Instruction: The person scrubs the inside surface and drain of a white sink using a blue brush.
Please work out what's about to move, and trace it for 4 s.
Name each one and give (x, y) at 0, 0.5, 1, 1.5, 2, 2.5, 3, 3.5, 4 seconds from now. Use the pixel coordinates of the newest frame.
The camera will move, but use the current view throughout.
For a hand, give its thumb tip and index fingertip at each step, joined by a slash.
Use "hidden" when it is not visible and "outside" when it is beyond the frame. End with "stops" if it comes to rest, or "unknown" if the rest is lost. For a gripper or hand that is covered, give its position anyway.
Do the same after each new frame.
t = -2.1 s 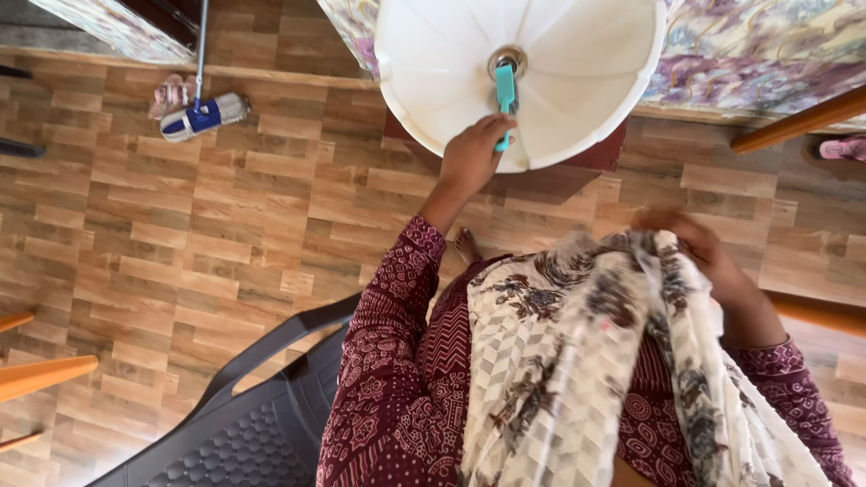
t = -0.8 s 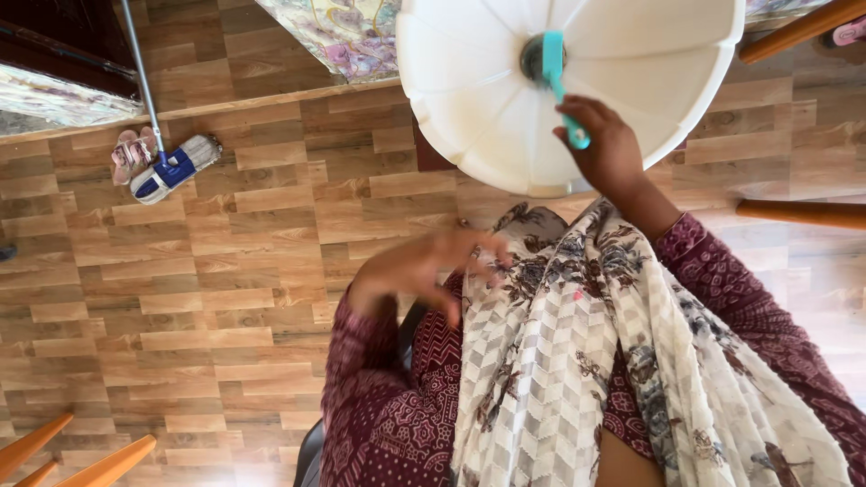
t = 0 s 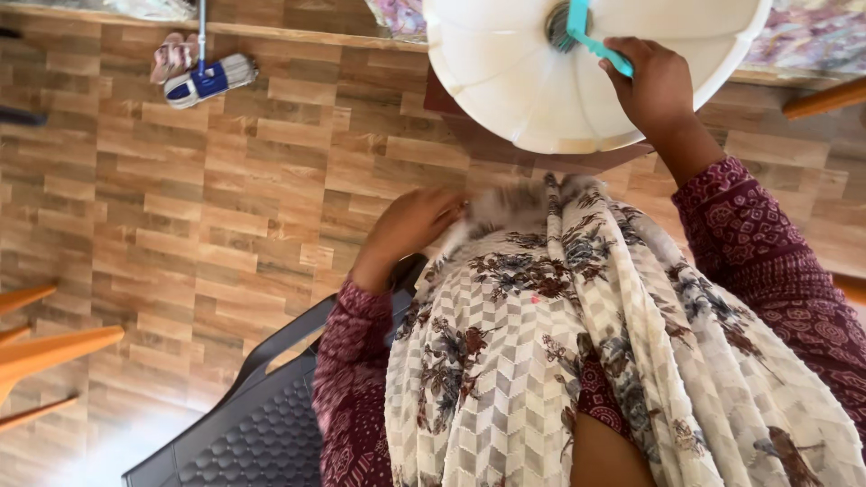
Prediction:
turquoise scrub brush: (587, 39) (582, 74) (589, 80) (565, 91) (593, 80) (581, 98) (582, 109) (585, 105) (575, 82)
left hand: (463, 227)/(476, 205) (523, 203)/(542, 192) (523, 228)/(516, 231) (452, 229)/(443, 230) (563, 123)/(586, 79) (601, 163)/(632, 109) (597, 151)/(603, 122) (593, 124)/(601, 113) (576, 111)/(582, 102)
right hand: (601, 68)/(609, 50) (614, 96)/(616, 79) (618, 118)/(614, 97) (622, 115)/(615, 92) (618, 111)/(609, 96) (635, 133)/(631, 116) (605, 149)/(601, 125) (596, 129)/(591, 115) (578, 114)/(577, 105)

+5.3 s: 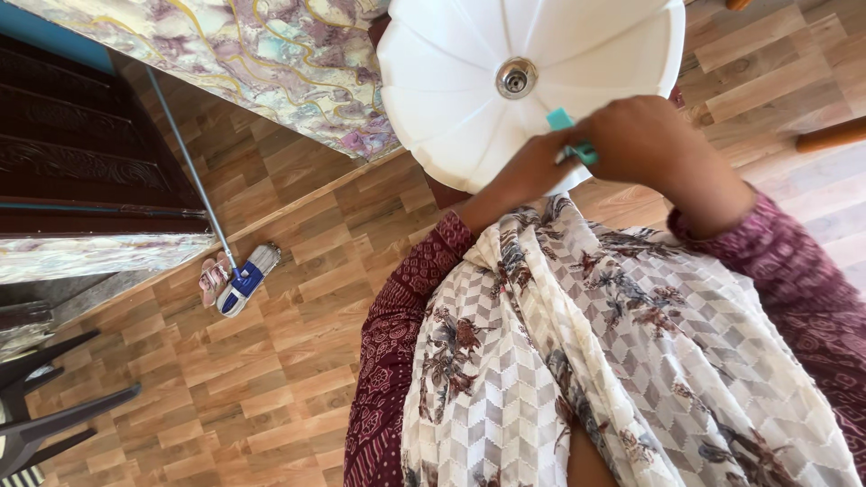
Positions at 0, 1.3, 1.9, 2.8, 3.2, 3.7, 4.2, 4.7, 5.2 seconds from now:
turquoise scrub brush: (568, 139) (557, 116) (551, 133) (539, 125) (526, 113) (538, 98) (531, 108) (518, 130) (527, 124)
left hand: (577, 155)/(583, 133) (567, 130)/(563, 116) (567, 148)/(559, 133) (555, 133)/(549, 128) (535, 131)/(535, 116) (533, 125)/(543, 101) (546, 121)/(536, 112) (533, 140)/(529, 126) (531, 146)/(533, 123)
right hand: (590, 154)/(565, 144) (582, 120)/(568, 124) (594, 145)/(574, 136) (567, 137)/(556, 120) (551, 153)/(543, 130) (542, 142)/(533, 128) (567, 139)/(554, 121) (554, 157)/(539, 138) (555, 156)/(545, 136)

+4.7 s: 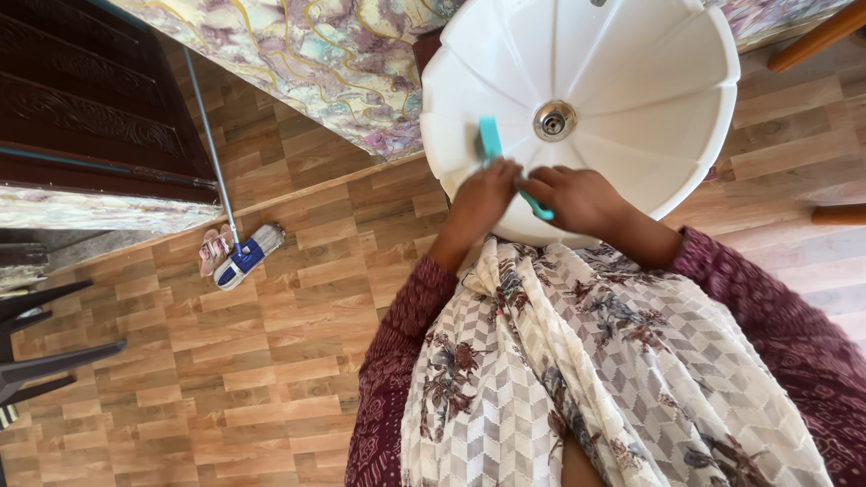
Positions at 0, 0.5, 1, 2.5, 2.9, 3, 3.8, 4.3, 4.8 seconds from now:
turquoise scrub brush: (506, 170) (517, 164) (519, 136) (547, 111) (550, 137) (550, 140) (518, 96) (556, 90) (551, 118)
left hand: (519, 181)/(518, 168) (519, 185)/(524, 164) (514, 165)/(521, 147) (539, 140)/(552, 116) (545, 159)/(556, 139) (551, 162)/(560, 144) (528, 122)/(534, 105) (569, 142)/(570, 104) (551, 148)/(562, 126)
right hand: (534, 202)/(522, 183) (537, 199)/(531, 179) (528, 183)/(527, 165) (553, 156)/(551, 143) (565, 174)/(562, 162) (576, 180)/(566, 165) (557, 140)/(541, 121) (577, 139)/(569, 123) (569, 159)/(564, 148)

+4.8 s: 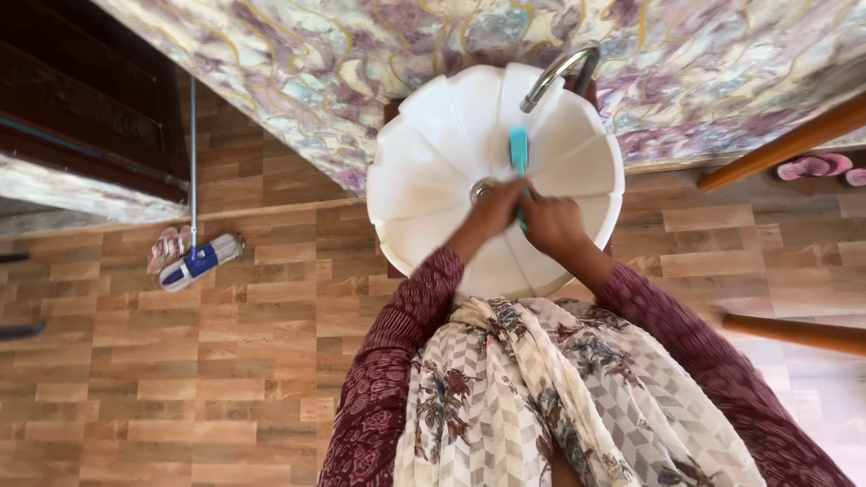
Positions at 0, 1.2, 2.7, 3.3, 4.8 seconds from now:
turquoise scrub brush: (521, 177) (527, 143) (501, 152) (508, 176) (534, 211)
left hand: (517, 204)/(529, 186) (523, 172)/(536, 152) (513, 180)/(518, 166) (516, 200)/(521, 185) (536, 233)/(542, 212)
right hand: (531, 217)/(528, 205) (536, 180)/(530, 165) (530, 196)/(521, 182) (531, 212)/(524, 198) (546, 240)/(537, 230)

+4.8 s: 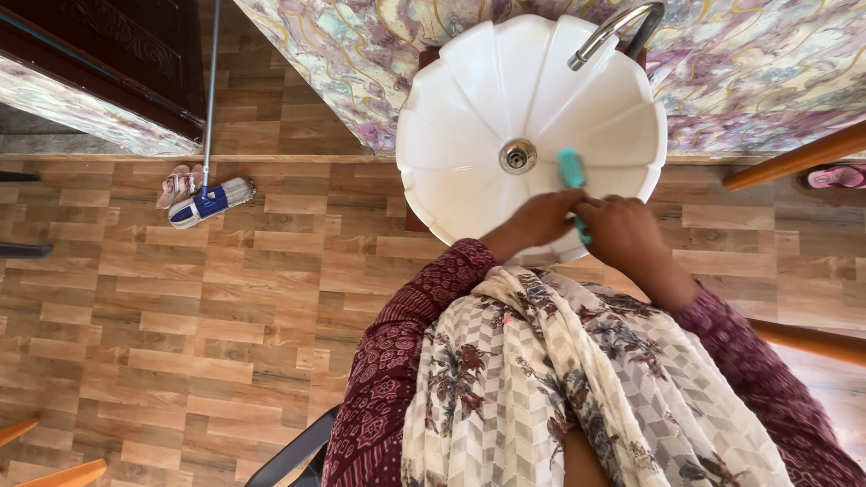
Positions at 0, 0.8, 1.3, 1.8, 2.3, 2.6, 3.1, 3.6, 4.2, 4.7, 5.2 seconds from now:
turquoise scrub brush: (576, 195) (546, 188) (536, 188) (538, 183) (552, 183) (526, 159) (534, 143) (531, 138) (526, 128) (520, 159) (522, 177)
left hand: (574, 218)/(582, 197) (547, 210)/(551, 201) (547, 206)/(540, 197) (532, 206)/(545, 189) (537, 205)/(553, 182) (518, 181)/(530, 161) (537, 183)/(549, 148) (531, 159)/(541, 147) (529, 156)/(535, 144) (524, 178)/(535, 161) (522, 198)/(535, 180)
right hand: (586, 226)/(578, 215) (556, 215)/(550, 202) (554, 208)/(544, 192) (544, 221)/(543, 196) (547, 215)/(550, 198) (539, 201)/(532, 173) (545, 185)/(546, 158) (542, 182)/(542, 150) (535, 176)/(539, 150) (540, 197)/(541, 170) (540, 215)/(540, 187)

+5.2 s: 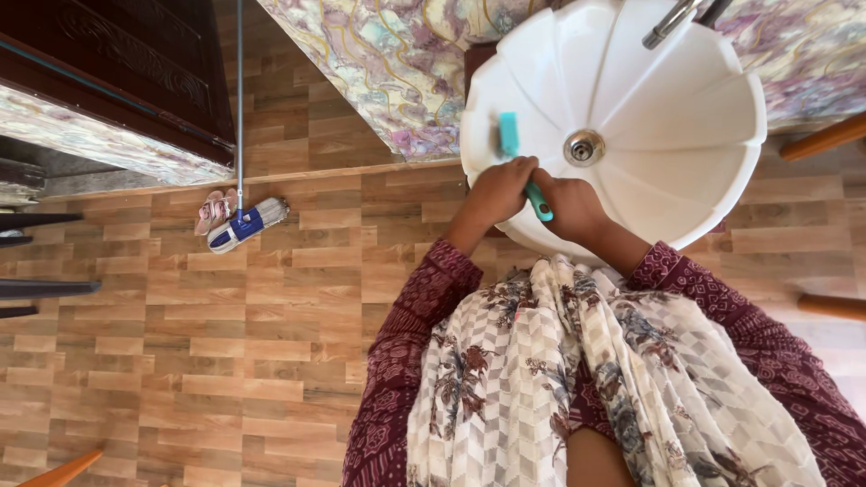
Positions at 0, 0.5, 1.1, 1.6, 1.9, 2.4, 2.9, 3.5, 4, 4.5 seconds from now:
turquoise scrub brush: (521, 168) (524, 178) (531, 200) (568, 185) (568, 164) (568, 160) (589, 174) (590, 164) (578, 195) (563, 179)
left hand: (523, 189)/(534, 169) (529, 198)/(537, 180) (537, 218)/(547, 202) (574, 208)/(581, 191) (575, 190)/(581, 177) (575, 183)/(580, 167) (601, 195)/(608, 182) (607, 186)/(614, 171) (589, 208)/(588, 199) (575, 187)/(569, 185)
right hand: (544, 205)/(540, 176) (552, 212)/(544, 186) (558, 233)/(547, 199) (592, 221)/(582, 188) (587, 205)/(581, 175) (591, 200)/(587, 174) (615, 211)/(610, 183) (609, 190)/(610, 174) (601, 210)/(591, 197) (591, 186)/(577, 174)

